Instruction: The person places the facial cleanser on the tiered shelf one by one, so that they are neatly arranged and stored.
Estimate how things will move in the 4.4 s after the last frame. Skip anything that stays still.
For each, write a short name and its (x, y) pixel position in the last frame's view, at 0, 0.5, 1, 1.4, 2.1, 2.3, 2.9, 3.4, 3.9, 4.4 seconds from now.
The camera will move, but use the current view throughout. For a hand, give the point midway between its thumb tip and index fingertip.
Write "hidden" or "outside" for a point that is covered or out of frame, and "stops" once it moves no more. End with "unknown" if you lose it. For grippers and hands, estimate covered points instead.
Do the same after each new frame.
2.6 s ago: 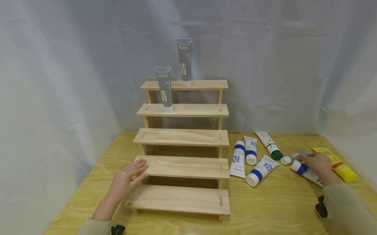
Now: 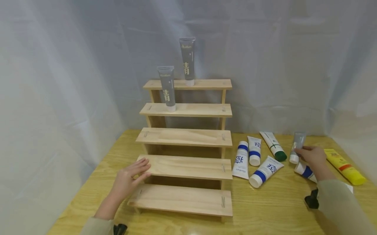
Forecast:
gray tube with white cap: hidden hidden (296, 145) (292, 143) (280, 140) (276, 139) (264, 131) (250, 122) (237, 112) (226, 101)

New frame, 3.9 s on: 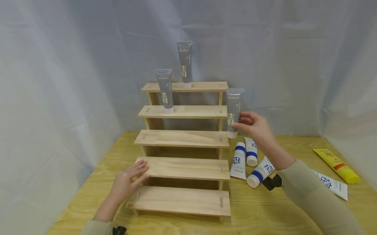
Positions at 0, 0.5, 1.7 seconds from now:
gray tube with white cap: (233, 113) (223, 102) (206, 89)
right hand: (228, 119) (218, 109) (202, 96)

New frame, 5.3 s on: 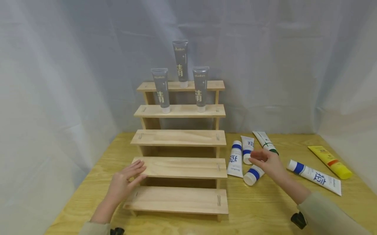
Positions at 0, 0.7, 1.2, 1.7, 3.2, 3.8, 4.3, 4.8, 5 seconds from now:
white tube with blue band: (256, 172) (256, 172) (256, 172) (256, 172) (258, 169) (258, 168) (259, 165) (263, 160) (264, 158)
right hand: (243, 154) (252, 169) (255, 173) (254, 175) (251, 167) (250, 167) (250, 168) (254, 163) (255, 160)

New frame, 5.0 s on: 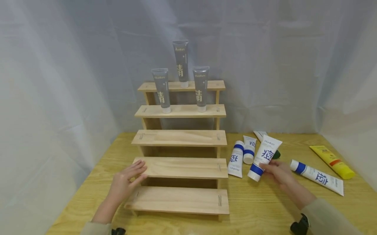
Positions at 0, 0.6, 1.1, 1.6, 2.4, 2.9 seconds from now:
white tube with blue band: (265, 158) (265, 149) (256, 142) (244, 139) (225, 132) (210, 130)
right hand: (256, 160) (257, 152) (249, 146) (237, 142) (218, 136) (205, 134)

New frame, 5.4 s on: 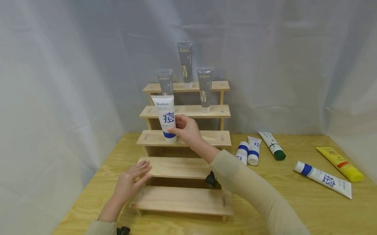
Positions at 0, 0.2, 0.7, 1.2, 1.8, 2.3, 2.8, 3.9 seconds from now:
right hand: (166, 123) (166, 123) (170, 124) (192, 133) (219, 140) (236, 148) (250, 149) (252, 147)

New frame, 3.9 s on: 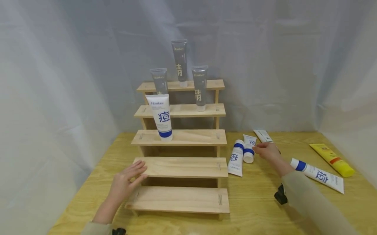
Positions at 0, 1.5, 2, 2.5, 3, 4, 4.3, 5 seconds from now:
white tube with blue band: (249, 148) (246, 147) (248, 148) (249, 145) (251, 140) (242, 134) (235, 131) (218, 121)
right hand: (248, 146) (240, 149) (243, 150) (244, 149) (247, 144) (240, 140) (234, 137) (214, 129)

